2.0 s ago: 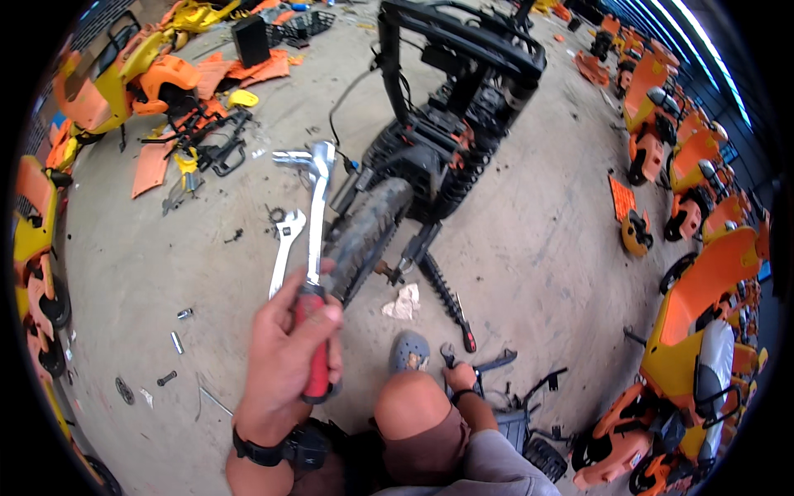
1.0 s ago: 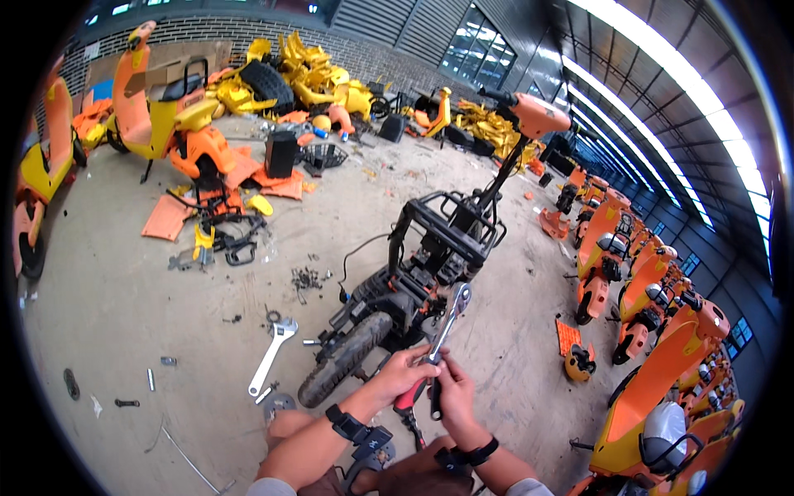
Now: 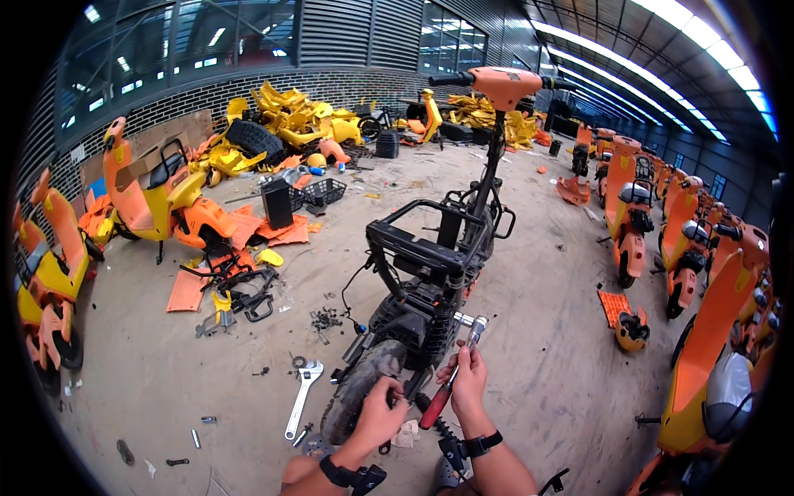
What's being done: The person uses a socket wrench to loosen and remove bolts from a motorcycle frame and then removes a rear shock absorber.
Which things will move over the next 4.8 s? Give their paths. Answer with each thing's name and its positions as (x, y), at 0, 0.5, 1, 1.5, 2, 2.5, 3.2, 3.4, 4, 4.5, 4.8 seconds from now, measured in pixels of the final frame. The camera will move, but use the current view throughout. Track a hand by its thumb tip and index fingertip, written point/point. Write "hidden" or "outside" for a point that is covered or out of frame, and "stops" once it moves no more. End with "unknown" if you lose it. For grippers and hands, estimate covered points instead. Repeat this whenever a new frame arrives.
red-handled ratchet socket wrench: (454, 373) (453, 368) (450, 363) (447, 357) (448, 361) (446, 363) (446, 363) (445, 362) (441, 361) stops
small black-handled adjustable wrench: (392, 394) (392, 350) (402, 311) (410, 305) (414, 305) (416, 306) (410, 315) (408, 314) (404, 314) stops
left hand: (402, 399)/(399, 390) (397, 356)/(392, 342) (408, 315)/(406, 311) (413, 312)/(409, 307) (413, 314)/(411, 306) (413, 319)/(413, 306) (413, 322)/(408, 308) (413, 322)/(408, 307) (414, 314)/(406, 308) (410, 318)/(403, 333) (411, 316)/(407, 332)
right hand: (463, 347)/(454, 343) (468, 338)/(457, 339) (461, 334)/(452, 338) (452, 335)/(447, 343) (453, 338)/(448, 340) (452, 340)/(456, 335) (452, 338)/(454, 332) (450, 338)/(451, 335) (449, 334)/(443, 340) stops

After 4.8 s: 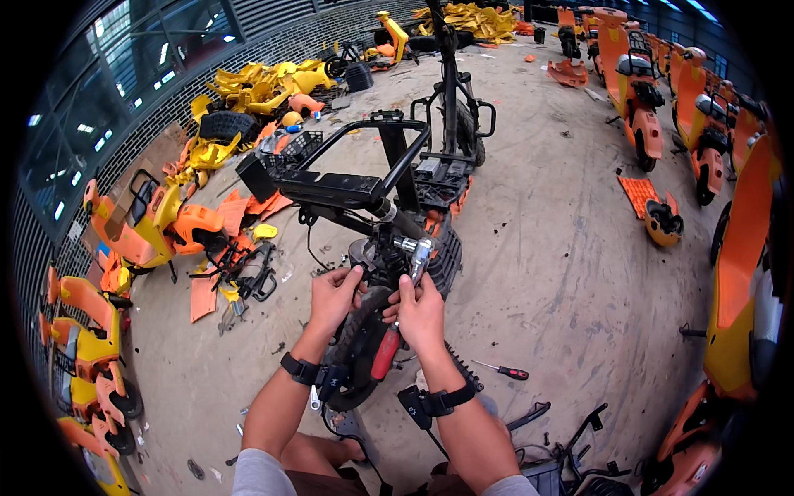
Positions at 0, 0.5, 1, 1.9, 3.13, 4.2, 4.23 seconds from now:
red-handled ratchet socket wrench: (403, 309) (405, 308) (405, 308) (406, 308) (414, 311) (426, 306) (427, 307)
small black-handled adjustable wrench: (351, 270) (348, 264) (351, 266) (361, 252) (371, 246) (384, 243) (385, 243)
left hand: (359, 264)/(362, 283) (356, 259)/(359, 274) (360, 264)/(359, 269) (370, 251)/(356, 257) (377, 249)/(361, 257) (388, 249)/(382, 252) (388, 249)/(382, 252)
right hand: (404, 276)/(401, 284) (406, 276)/(402, 282) (406, 276)/(403, 280) (406, 276)/(404, 281) (413, 275)/(411, 278) (424, 267)/(425, 274) (425, 267)/(425, 275)

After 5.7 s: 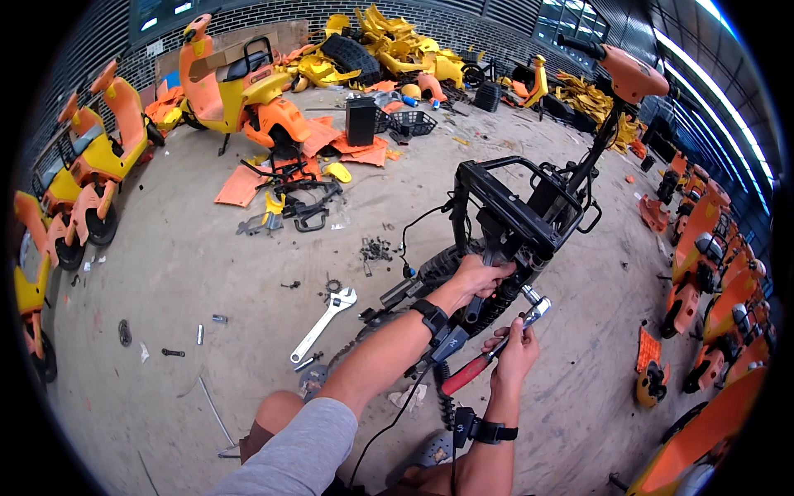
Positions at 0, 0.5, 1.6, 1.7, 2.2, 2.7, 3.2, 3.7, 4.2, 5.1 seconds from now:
small black-handled adjustable wrench: (493, 259) (471, 262) (496, 270) (485, 273) (465, 282) (492, 267) (486, 246) (485, 274) (484, 295) (491, 252)
left hand: (514, 267)/(506, 275) (470, 271)/(461, 265) (476, 297)/(477, 286) (467, 302)/(474, 283) (459, 296)/(460, 279) (472, 275)/(475, 273) (499, 252)/(490, 254) (489, 281)/(492, 279) (469, 318)/(482, 289) (483, 260)/(477, 256)

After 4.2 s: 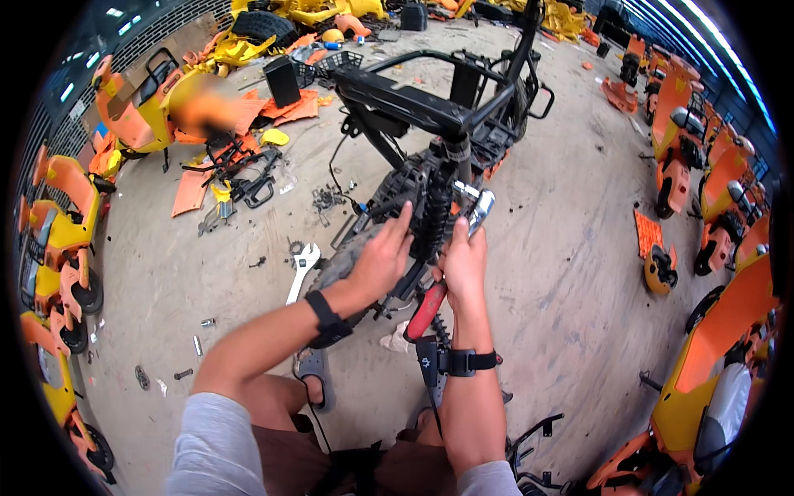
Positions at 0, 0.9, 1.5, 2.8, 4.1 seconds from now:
small black-handled adjustable wrench: (417, 208) (402, 157) (383, 131) (379, 209) (402, 216)
left hand: (410, 239)/(410, 202) (393, 169)/(387, 166) (406, 157)/(407, 152) (381, 213)/(378, 202) (412, 221)/(403, 224)

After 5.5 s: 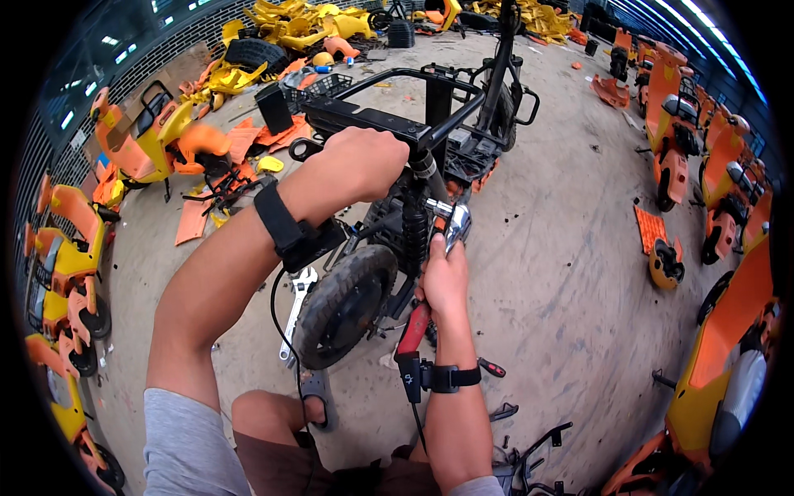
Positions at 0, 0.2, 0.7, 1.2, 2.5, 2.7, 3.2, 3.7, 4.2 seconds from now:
red-handled ratchet socket wrench: (434, 283) (430, 283) (430, 288) (433, 286) (451, 284) (454, 283) (449, 282) (460, 283) (453, 269)
small black-handled adjustable wrench: (341, 155) (389, 191) (387, 226) (381, 301) hidden hidden hidden hidden hidden
left hand: (378, 186)/(377, 173) (377, 202)/(368, 194) (396, 228)/(388, 224) (397, 316)/(380, 281) (456, 335)/(452, 342) (461, 334)/(456, 342) (456, 330)/(454, 334) (464, 333)/(460, 335) (456, 324)/(453, 325)
right hand: (440, 237)/(434, 249) (438, 237)/(432, 249) (440, 237)/(434, 249) (455, 234)/(437, 244) (441, 188)/(445, 189) (445, 187)/(449, 186) (444, 182)/(444, 178) (469, 169)/(465, 166) (455, 179)/(454, 158)

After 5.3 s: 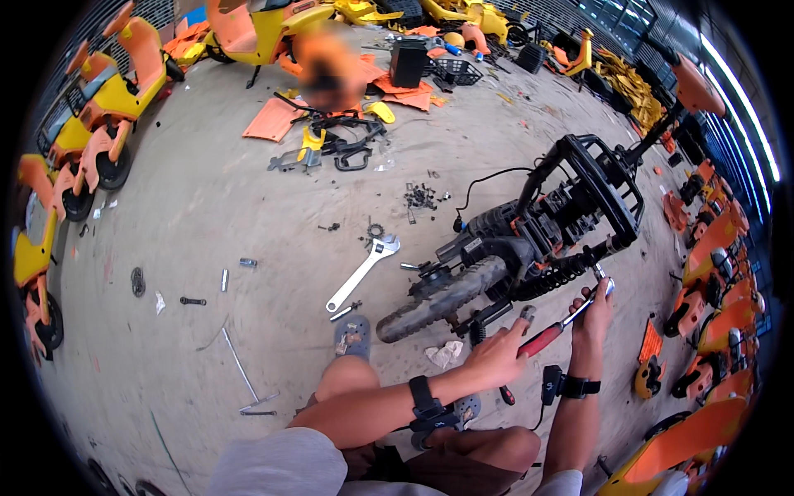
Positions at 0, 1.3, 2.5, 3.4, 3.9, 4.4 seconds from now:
red-handled ratchet socket wrench: (564, 324) (553, 317) (548, 318) (554, 319) (554, 318) (544, 315)
small black-handled adjustable wrench: (522, 322) (560, 238) (555, 245) (541, 241) (559, 223) (547, 238)
left hand: (522, 352)/(523, 326) (554, 242)/(552, 236) (542, 259)/(556, 237) (547, 249)/(536, 241) (573, 243)/(570, 238) (569, 249)/(565, 245)
right hand: (607, 278)/(598, 280) (595, 278)/(589, 272) (586, 275)/(583, 270) (593, 275)/(586, 274) (592, 273)/(586, 271) (583, 271)/(577, 272)

